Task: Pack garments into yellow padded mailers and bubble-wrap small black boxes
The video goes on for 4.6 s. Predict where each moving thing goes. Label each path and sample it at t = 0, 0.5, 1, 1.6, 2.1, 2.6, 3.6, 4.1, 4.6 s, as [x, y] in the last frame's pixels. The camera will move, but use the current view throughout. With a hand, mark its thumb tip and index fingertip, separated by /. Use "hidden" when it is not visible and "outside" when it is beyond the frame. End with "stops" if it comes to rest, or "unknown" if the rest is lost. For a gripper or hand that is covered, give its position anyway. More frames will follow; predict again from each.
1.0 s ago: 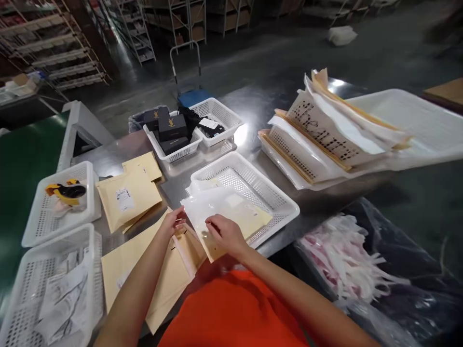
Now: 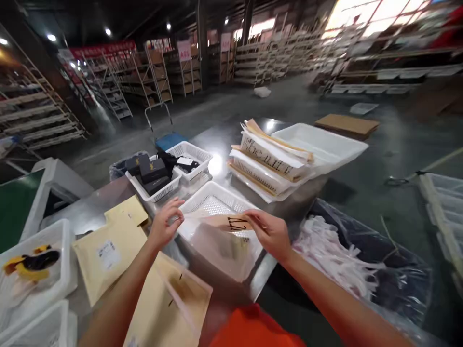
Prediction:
cream garment in frosted beauty bag: [221, 241] [250, 242] [249, 241] [286, 287] [247, 247] [239, 273] [230, 238] [154, 320] [190, 253]
left hand: [182, 218]/[181, 221] [194, 200]/[190, 197] [175, 238]/[182, 222] [181, 267]/[200, 265] [179, 227]/[167, 208] [214, 241]/[217, 245] [121, 212]/[107, 212] [93, 205]/[131, 233] [109, 285]/[150, 259]
right hand: [245, 217]/[240, 217] [285, 183]/[276, 185] [296, 201]/[272, 196] [342, 202]/[303, 208] [300, 183]/[298, 165] [243, 220]/[233, 219] [308, 158]/[276, 181] unknown

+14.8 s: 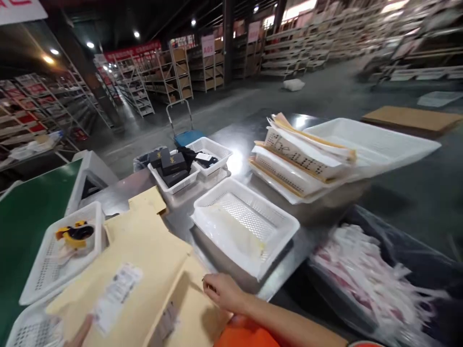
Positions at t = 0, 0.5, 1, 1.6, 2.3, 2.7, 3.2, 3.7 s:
cream garment in frosted beauty bag: [230, 238] [230, 238] [230, 236] [216, 250] [199, 226] [235, 249] [214, 215] [205, 231]
right hand: [208, 290]/[206, 294] outside [258, 233]/[250, 228] [226, 217]/[235, 223] [251, 204]/[260, 221] [230, 190]/[233, 200] [239, 180]/[237, 175] [244, 198]/[234, 198]

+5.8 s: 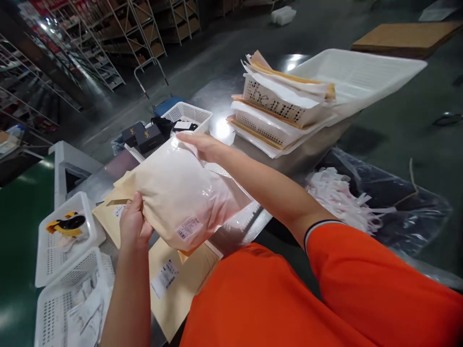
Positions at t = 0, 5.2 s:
left hand: [140, 191]/[143, 188] [198, 261]/[192, 247]
right hand: [172, 135]/[179, 141] [204, 217]/[205, 221]

